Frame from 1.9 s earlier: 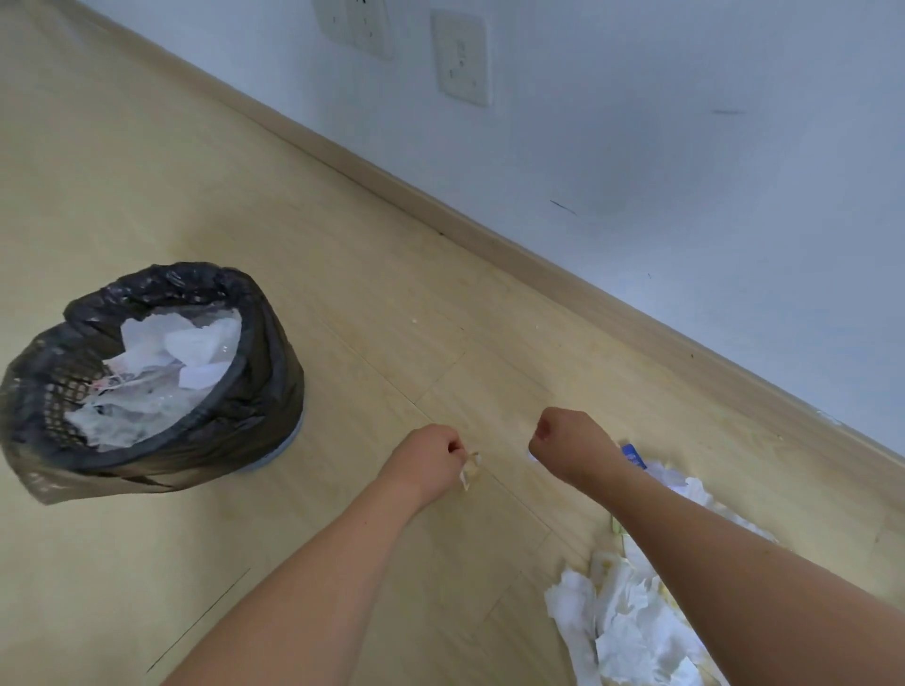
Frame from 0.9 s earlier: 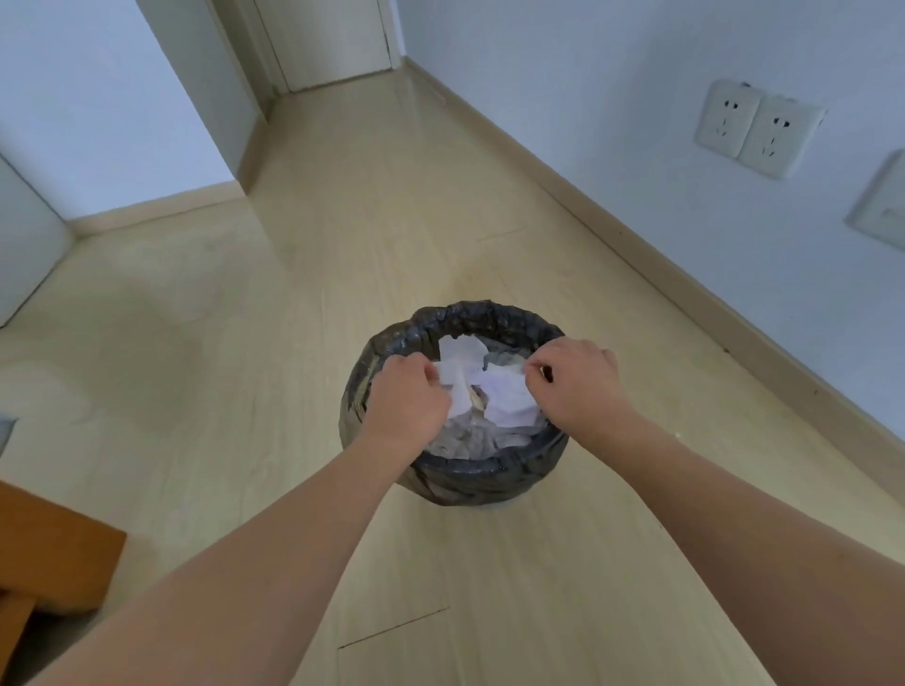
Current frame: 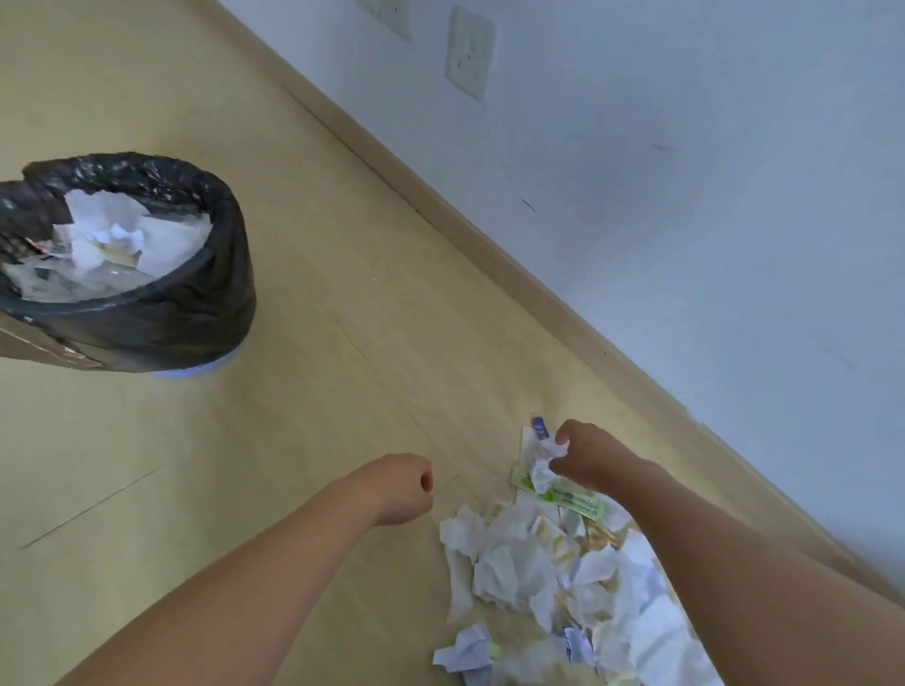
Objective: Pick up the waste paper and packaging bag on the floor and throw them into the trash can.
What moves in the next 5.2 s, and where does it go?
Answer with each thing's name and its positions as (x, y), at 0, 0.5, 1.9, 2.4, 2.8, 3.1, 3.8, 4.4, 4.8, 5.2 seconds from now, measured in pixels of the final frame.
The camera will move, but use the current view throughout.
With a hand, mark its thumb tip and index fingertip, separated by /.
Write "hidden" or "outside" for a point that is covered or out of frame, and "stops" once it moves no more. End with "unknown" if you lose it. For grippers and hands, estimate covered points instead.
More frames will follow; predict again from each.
long green wrapper: (560, 495) (560, 495) (633, 354) (215, 126) (98, 198) (123, 232) (176, 241) stops
torn white tissue piece: (526, 512) (526, 512) (540, 421) (130, 159) (88, 251) (83, 246) (83, 246) hidden hidden hidden
crumpled white paper: (546, 463) (546, 463) (546, 463) (546, 463) (546, 463) (546, 463) (546, 463) (546, 463) (568, 444) (578, 403)
small thin tissue scrap: hidden hidden hidden hidden hidden hidden hidden hidden (645, 522) (676, 465)
left hand: (424, 489)/(427, 486) (532, 526)/(514, 498) (527, 357)/(526, 358) (62, 96)/(44, 92) (46, 221)/(51, 222) (18, 218)/(32, 208) (508, 429)/(505, 415) (556, 469)/(567, 437) (571, 440)/(548, 449) (586, 423)/(581, 415)
right hand: (557, 459)/(560, 441) (590, 500)/(578, 493) (676, 384)/(657, 404) (271, 159)/(273, 175) (153, 195)/(145, 198) (170, 202)/(161, 199) (646, 484)/(639, 471) (642, 512)/(638, 500) (666, 503)/(652, 502) (683, 444)/(674, 447)

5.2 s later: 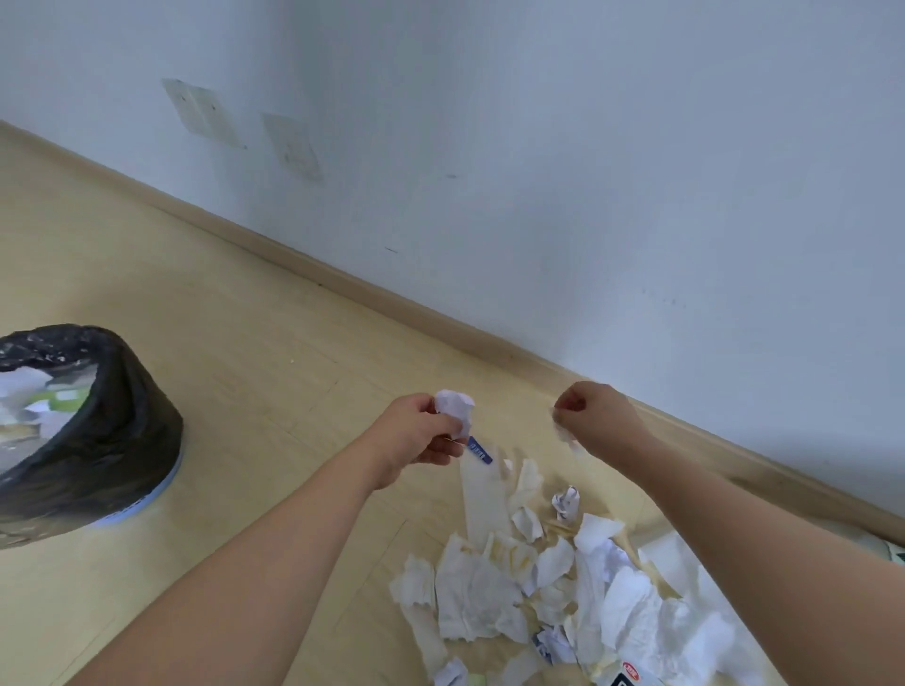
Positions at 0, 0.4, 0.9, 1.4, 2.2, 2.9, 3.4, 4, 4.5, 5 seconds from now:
crumpled white paper: (454, 410) (233, 316) outside hidden hidden hidden hidden hidden hidden hidden
narrow tissue scrap: (527, 481) (527, 481) (527, 481) (527, 481) (527, 481) (502, 456) (506, 436) (179, 353) (33, 418) hidden
small thin tissue scrap: (566, 431) (349, 354) (16, 357) hidden hidden hidden hidden hidden hidden hidden
small blue wrapper: (479, 450) (479, 450) (479, 450) (479, 450) (479, 450) (472, 451) (432, 431) (63, 347) (8, 415) outside
left hand: (462, 427)/(463, 419) (231, 330)/(233, 337) outside outside (453, 451)/(468, 437) (460, 458)/(461, 456) (415, 443)/(421, 442) (31, 348)/(45, 350) outside outside
right hand: (565, 410)/(558, 416) (337, 331)/(348, 340) (17, 334)/(3, 336) (115, 340)/(121, 332) (547, 479)/(544, 456) (502, 465)/(518, 455) (515, 430)/(522, 449) (201, 345)/(188, 366) (50, 411)/(55, 421) (5, 387)/(13, 375)

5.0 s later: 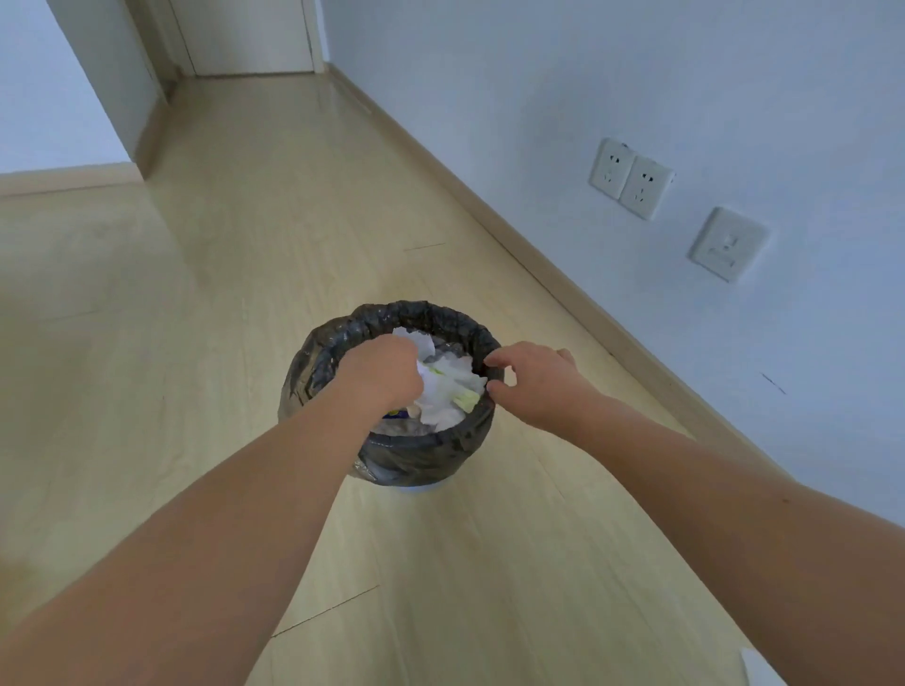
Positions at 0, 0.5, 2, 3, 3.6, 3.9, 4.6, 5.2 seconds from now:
long white paper strip: (761, 669) (761, 669) outside (453, 315) (410, 341) stops
long torn tissue: outside outside (686, 623) (402, 397) (360, 397) (360, 397) hidden hidden
left hand: (398, 371)/(403, 373) (765, 668)/(758, 641) (670, 570)/(675, 580) (392, 390)/(390, 380) (471, 370)/(471, 349) (742, 548)/(734, 535) outside outside
right hand: (491, 379)/(483, 364) outside outside/(874, 636) (507, 334)/(496, 319) (602, 403)/(599, 366) (839, 625)/(824, 577) outside outside

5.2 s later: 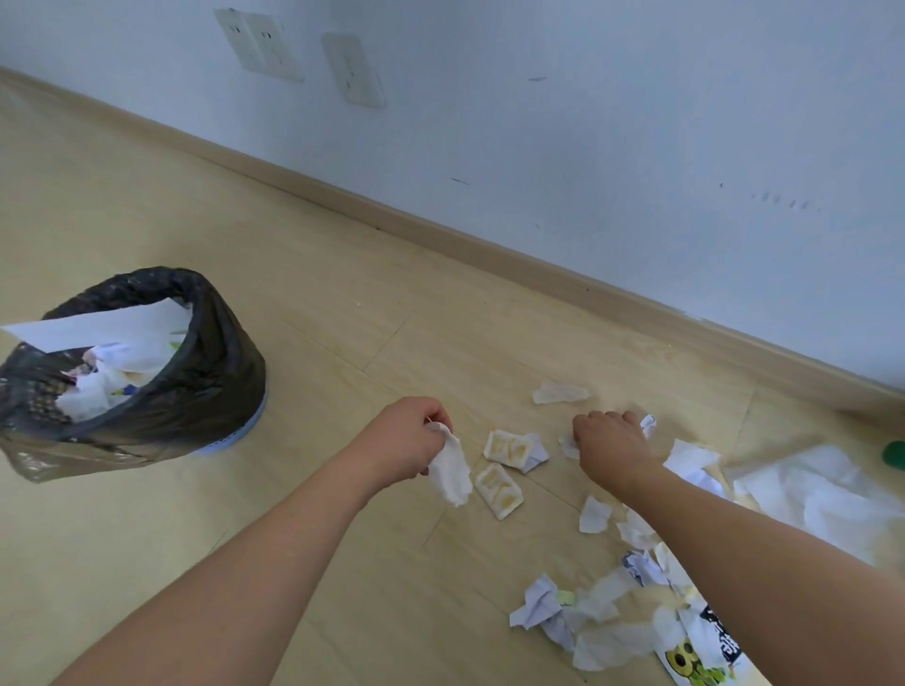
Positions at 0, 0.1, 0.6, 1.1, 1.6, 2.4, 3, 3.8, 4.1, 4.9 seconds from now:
large wrinkled white tissue: (450, 467) (436, 453) (232, 332) (165, 367) (104, 361) stops
small white tissue scrap: (570, 446) (559, 439) (270, 296) (115, 361) hidden hidden hidden hidden hidden hidden
stained plastic blister tray: (498, 489) (498, 489) (498, 489) (498, 489) (498, 489) (505, 490) (424, 445) (93, 395) stops
stained plastic blister tray: (508, 448) (508, 448) (508, 448) (508, 448) (508, 448) (508, 445) (475, 421) (88, 377) hidden hidden
left hand: (431, 436)/(448, 439) (419, 427)/(434, 431) (142, 295)/(168, 302) (83, 392)/(96, 390) (114, 317)/(119, 297) (506, 492)/(472, 473) (406, 444)/(398, 447) outside (83, 332)/(105, 330) (525, 443)/(504, 425)
right hand: (595, 435)/(584, 436) (576, 423)/(572, 433) (313, 288)/(312, 301) (141, 348)/(152, 354) (229, 312)/(228, 285) (529, 448)/(534, 430) (475, 422)/(478, 418) (90, 320)/(90, 302) (247, 313)/(251, 294) (563, 393)/(561, 373)

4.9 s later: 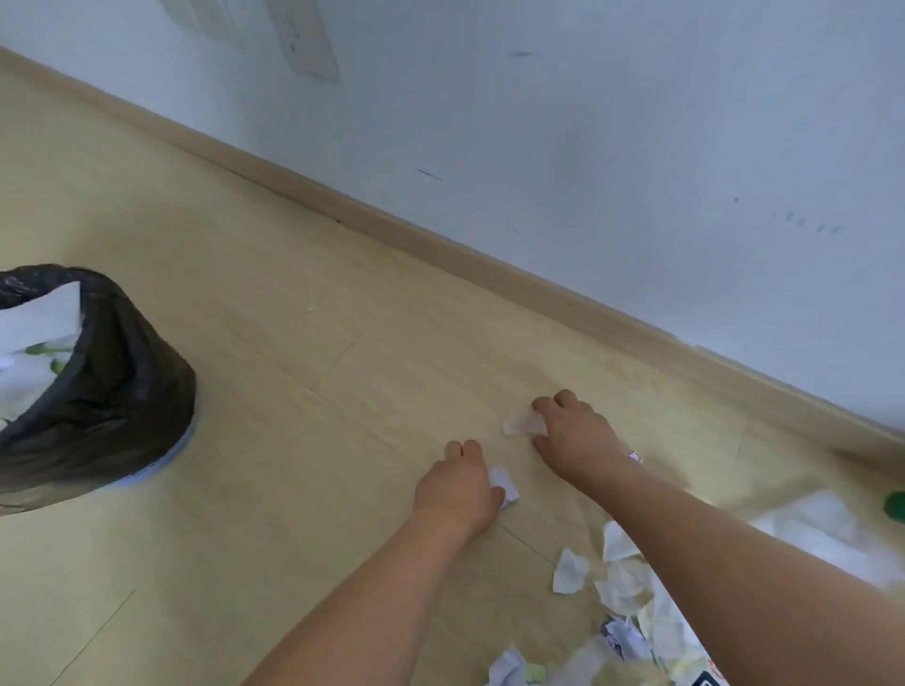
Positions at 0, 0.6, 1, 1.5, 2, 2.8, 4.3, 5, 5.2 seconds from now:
small square white paper: (503, 485) (433, 439) (21, 320) outside outside hidden hidden hidden hidden
thin translucent scrap: (525, 424) (497, 418) (214, 316) outside hidden hidden hidden hidden hidden
crumpled bluish-white paper: (508, 668) (508, 668) hidden hidden hidden (510, 662) outside outside outside
triangular white tissue scrap: (570, 571) (570, 571) hidden hidden hidden (563, 572) (4, 422) hidden hidden
left hand: (496, 488)/(473, 465) (431, 434)/(425, 443) (78, 296)/(64, 328) outside outside/(15, 304) (503, 667)/(505, 645) outside (441, 480)/(444, 457) (561, 644)/(530, 578)
right hand: (541, 429)/(538, 404) (515, 408)/(509, 419) (287, 303)/(295, 327) outside (180, 323)/(196, 290) (558, 563)/(556, 532) (12, 344)/(24, 332) (548, 448)/(545, 430) (601, 531)/(599, 508)

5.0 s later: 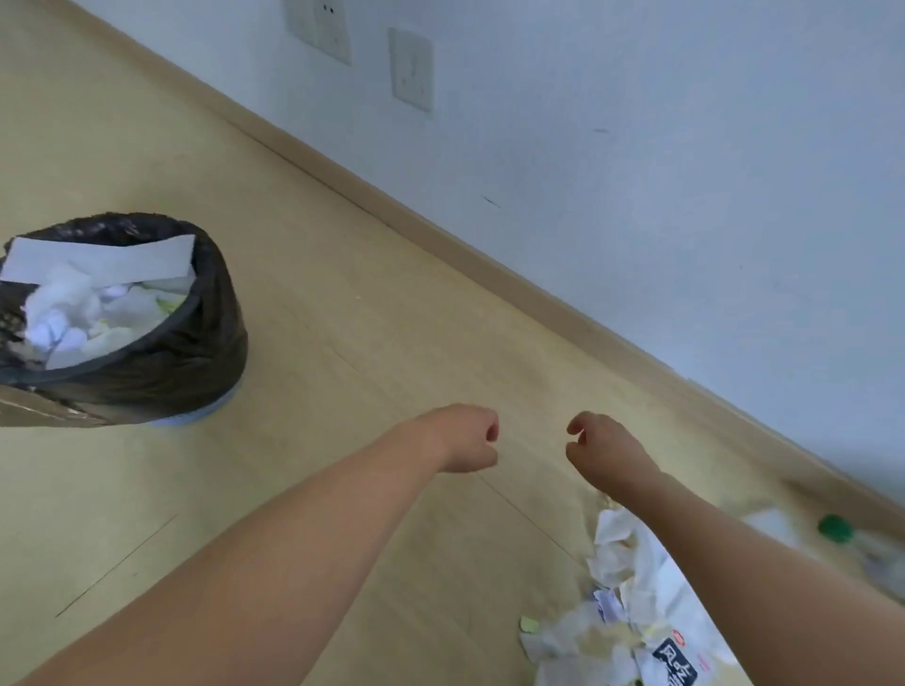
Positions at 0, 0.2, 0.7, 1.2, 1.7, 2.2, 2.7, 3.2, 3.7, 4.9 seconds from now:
thin tissue strip: (563, 631) (563, 631) (565, 578) (504, 528) (371, 375) (62, 279) hidden hidden hidden hidden
small folded white tissue: (614, 526) (614, 526) (616, 515) (602, 493) (466, 379) (100, 232) hidden hidden hidden hidden
crumpled thin tissue scrap: (611, 564) (611, 564) (611, 564) (611, 564) (611, 564) (611, 564) (611, 564) (611, 564) hidden (478, 418)
left hand: (490, 450)/(490, 434) (569, 601)/(542, 550) (552, 587)/(546, 585) (507, 514)/(506, 530) (345, 366)/(365, 368) (3, 281)/(46, 275) (78, 253)/(94, 228) (500, 485)/(498, 472) (531, 591)/(523, 585) (355, 356)/(360, 359)
right hand: (574, 442)/(570, 429) (604, 521)/(602, 504) (609, 508)/(603, 515) (597, 470)/(586, 477) (475, 377)/(464, 367) (175, 234)/(141, 221) (237, 249)/(231, 240) (597, 510)/(592, 502) (593, 559)/(598, 550) (490, 411)/(475, 424)

